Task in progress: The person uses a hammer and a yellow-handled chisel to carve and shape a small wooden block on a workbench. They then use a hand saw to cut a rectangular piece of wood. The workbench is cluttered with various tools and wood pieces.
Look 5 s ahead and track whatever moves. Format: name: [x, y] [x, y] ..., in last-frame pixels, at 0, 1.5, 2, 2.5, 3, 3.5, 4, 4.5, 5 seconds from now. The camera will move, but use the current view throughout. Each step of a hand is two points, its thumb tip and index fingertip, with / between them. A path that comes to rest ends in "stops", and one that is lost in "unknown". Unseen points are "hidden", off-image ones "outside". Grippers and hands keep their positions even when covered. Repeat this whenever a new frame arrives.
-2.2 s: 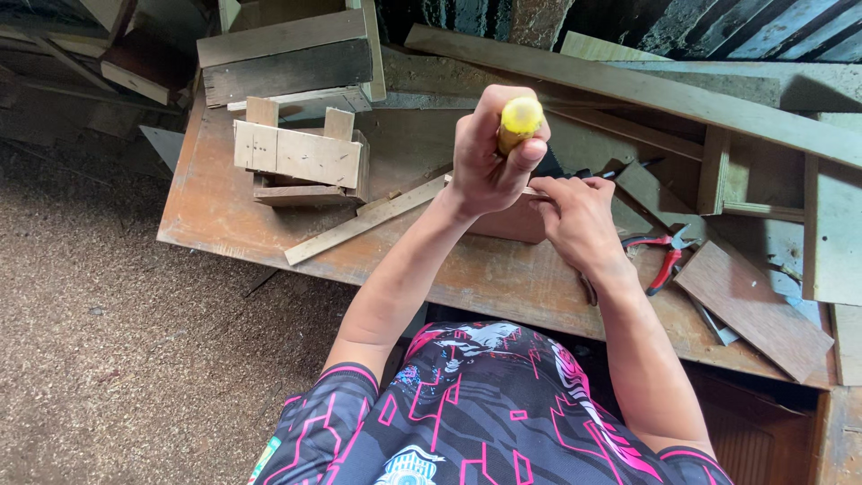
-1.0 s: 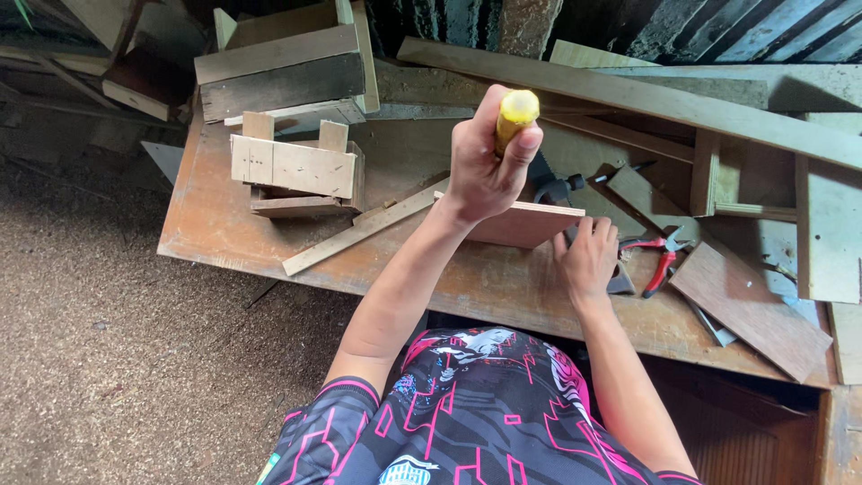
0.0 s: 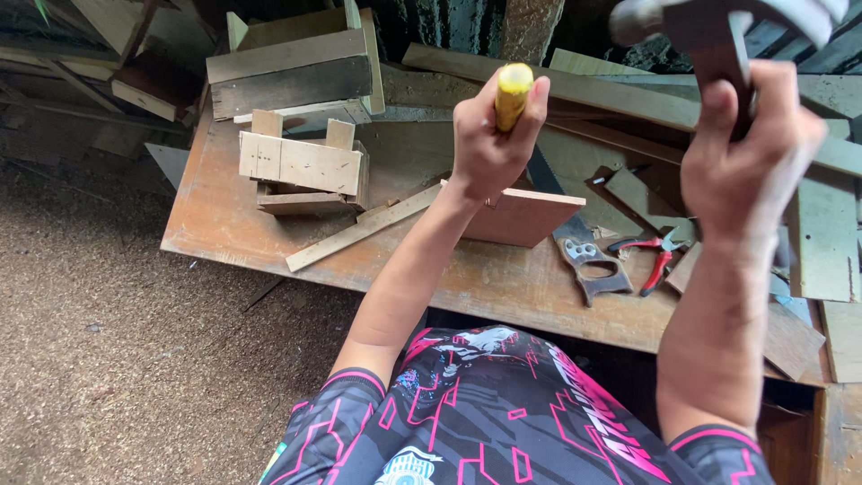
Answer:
yellow-handled chisel: [510, 105] [519, 101] [527, 99] [526, 105] [527, 113] [519, 122] [499, 169] [430, 204] [380, 226]
claw hammer: [727, 88] [724, 56] [748, 14] outside [797, 12] [698, 113] [676, 176] [578, 235] [572, 237]
plywood piece with blue-gray patch: [519, 217] [519, 217] [519, 217] [519, 217] [519, 217] [519, 217] [522, 228] [503, 220] [478, 236]
left hand: [543, 89]/[535, 106] [550, 91]/[549, 94] [557, 93]/[553, 88] [556, 91]/[551, 92] [553, 103]/[548, 101] [547, 113]/[546, 108] [530, 151]/[510, 172] [424, 204]/[440, 196] [340, 224]/[370, 217]
right hand: [713, 96]/[717, 104] [658, 49]/[713, 42] [692, 34]/[752, 44] [729, 14]/[761, 35] [731, 54]/[756, 77] [648, 99]/[698, 114] [633, 126]/[652, 129] [547, 212]/[562, 192] [471, 312]/[470, 255]

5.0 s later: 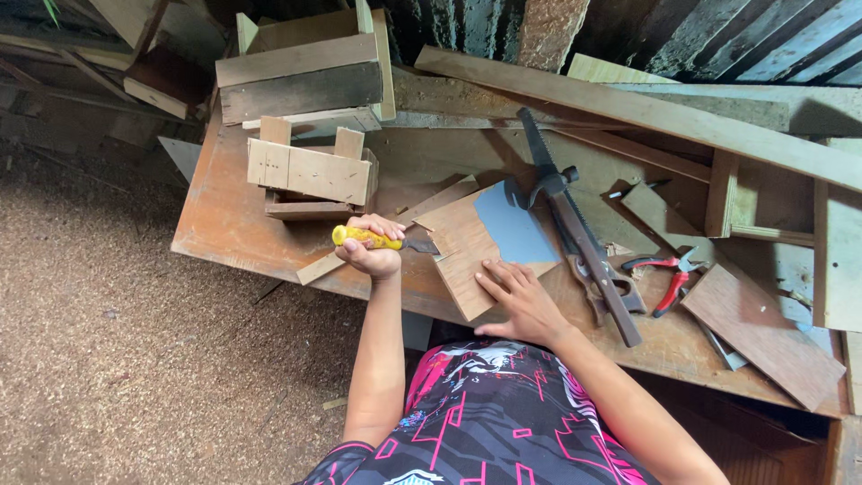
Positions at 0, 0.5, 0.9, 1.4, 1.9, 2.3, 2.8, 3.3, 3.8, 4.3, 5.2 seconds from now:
yellow-handled chisel: [387, 242] [405, 236] [411, 228] [434, 203] [426, 213] [418, 214] [427, 202] [443, 201] [476, 205] [506, 189] [506, 189]
plywood piece with blue-gray patch: [488, 248] [487, 246] [484, 246] [487, 244] [489, 243] [489, 245] [489, 248] [489, 246] [489, 249] [461, 235] [447, 275]
small wood chip: hidden [433, 256] [433, 256] [435, 256] [438, 256] [444, 249] [511, 210] stops
left hand: [346, 243]/[377, 232] [390, 221]/[403, 233] [377, 207]/[403, 217] [409, 182]/[431, 191] [379, 201]/[404, 200] [365, 202]/[392, 200] [374, 193]/[399, 191] [394, 190]/[415, 195] [420, 185]/[429, 209] [406, 206]/[435, 206] [420, 190]/[445, 222]
right hand: [477, 330]/[479, 273] [484, 307]/[471, 273] [471, 310]/[470, 275] [467, 291]/[476, 267] [432, 268]/[445, 253] [448, 249]/[449, 249] [457, 261]/[486, 219] [471, 328]/[459, 277] [472, 305]/[461, 281] [510, 275]/[509, 257] [472, 297]/[480, 271]

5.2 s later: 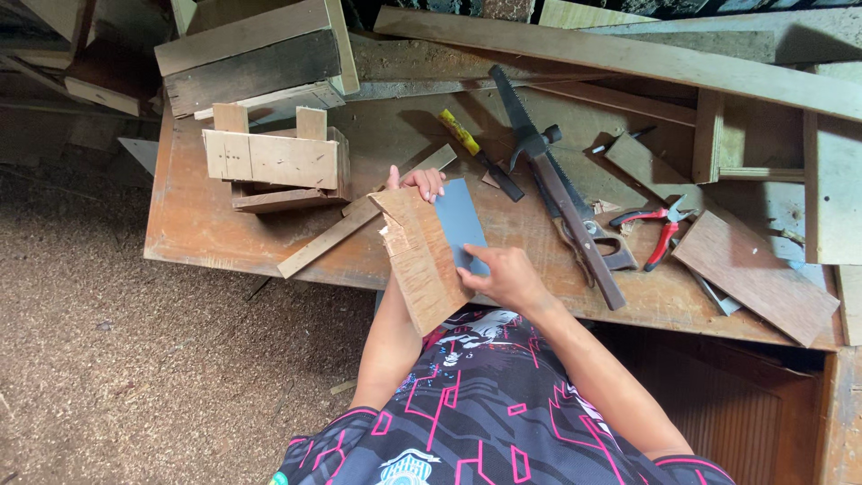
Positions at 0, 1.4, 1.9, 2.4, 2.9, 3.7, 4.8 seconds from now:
claw hammer: [571, 216] [567, 204] [609, 200] stops
plywood piece with blue-gray patch: [431, 253] [430, 245] [442, 256] [440, 259] [423, 276] [401, 281] [396, 290]
hand saw: [544, 182] [544, 182] [544, 182] [554, 178] [528, 175] [402, 201] [351, 279]
left hand: [392, 167]/[423, 199] [398, 165]/[420, 194] [417, 172]/[435, 207] [414, 172]/[433, 208] [378, 213]/[404, 236] [321, 300]/[365, 307] [335, 294]/[354, 306]
right hand: [459, 273]/[465, 246] [565, 236]/[587, 232] [611, 223]/[628, 213] [577, 288]/[594, 261] [567, 270]/[571, 249] [455, 318]/[454, 273] [398, 292]/[400, 284]

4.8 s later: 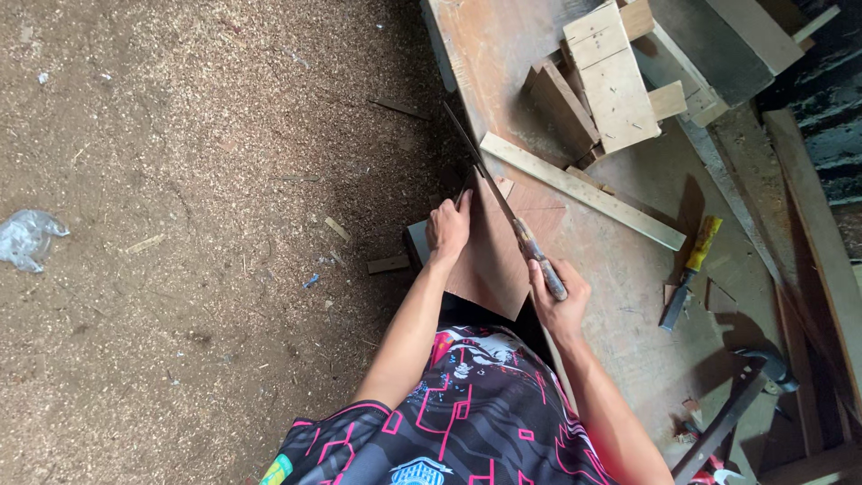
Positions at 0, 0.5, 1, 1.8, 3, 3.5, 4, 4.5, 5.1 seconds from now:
plywood piece with blue-gray patch: [496, 245] [504, 246] [498, 236] [499, 244] [499, 232] [501, 238] [503, 244] [498, 235] [498, 228]
hand saw: [501, 202] [506, 199] [507, 200] [519, 211] [530, 212] [505, 189] [500, 184] [520, 211] [528, 211]
right hand: [530, 260]/[536, 257] [539, 256]/[544, 255] [537, 248]/[546, 243] [542, 248]/[553, 256] [554, 246]/[565, 253] [526, 226]/[534, 227] [518, 215]/[525, 221] [545, 254]/[557, 265] [555, 257]/[566, 265]

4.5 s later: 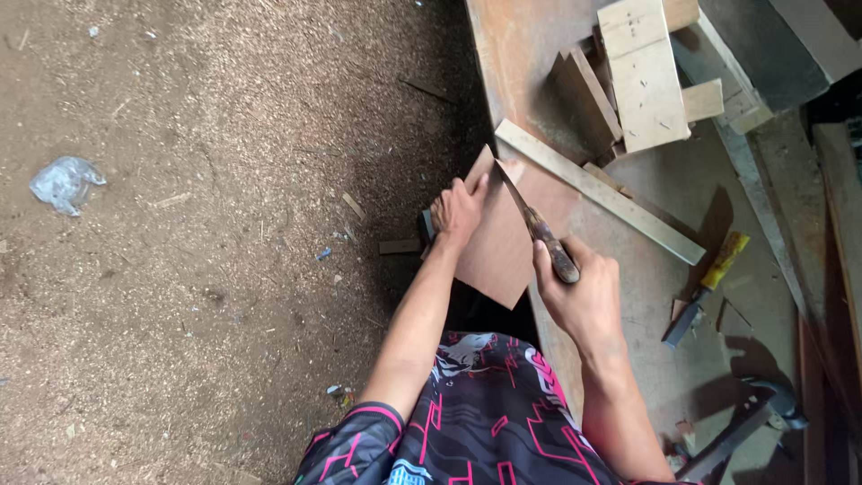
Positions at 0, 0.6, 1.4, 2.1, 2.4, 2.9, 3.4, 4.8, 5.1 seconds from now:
plywood piece with blue-gray patch: [502, 229] [503, 222] [496, 211] [497, 216] [493, 213] [490, 237] [491, 221] stops
hand saw: [520, 202] [528, 203] [513, 190] [511, 188] [521, 209] [514, 195] [516, 191] [513, 188] [501, 152]
left hand: [486, 178]/[462, 193] [485, 169]/[464, 190] [478, 167]/[458, 184] [482, 163]/[462, 180] [482, 154]/[459, 166] [484, 169]/[462, 178] stops
right hand: [541, 250]/[553, 264] [550, 254]/[562, 264] [531, 239]/[539, 249] [525, 233]/[531, 244] [536, 264]/[549, 283] [526, 233]/[536, 249] [531, 241]/[533, 259] [529, 231]/[534, 253] [515, 192]/[519, 211]

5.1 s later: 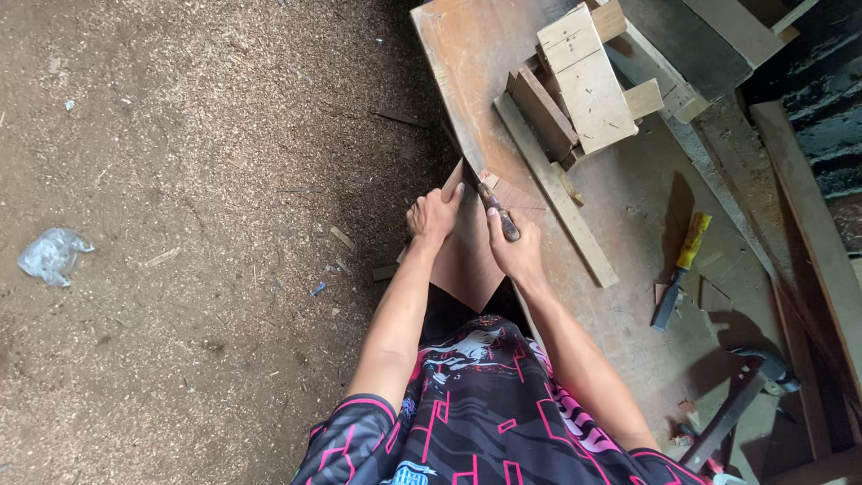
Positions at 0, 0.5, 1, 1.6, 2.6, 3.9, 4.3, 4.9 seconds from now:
hand saw: [473, 175] [500, 228] [473, 168] [506, 227] [501, 231] [477, 179] [485, 205] [479, 184]
right hand: [491, 210]/[497, 227] [527, 284]/[543, 303] [485, 209]/[495, 226] [541, 290]/[551, 309] [533, 289]/[545, 306] [499, 214]/[504, 233] [497, 256]/[508, 262] [492, 230]/[497, 232]

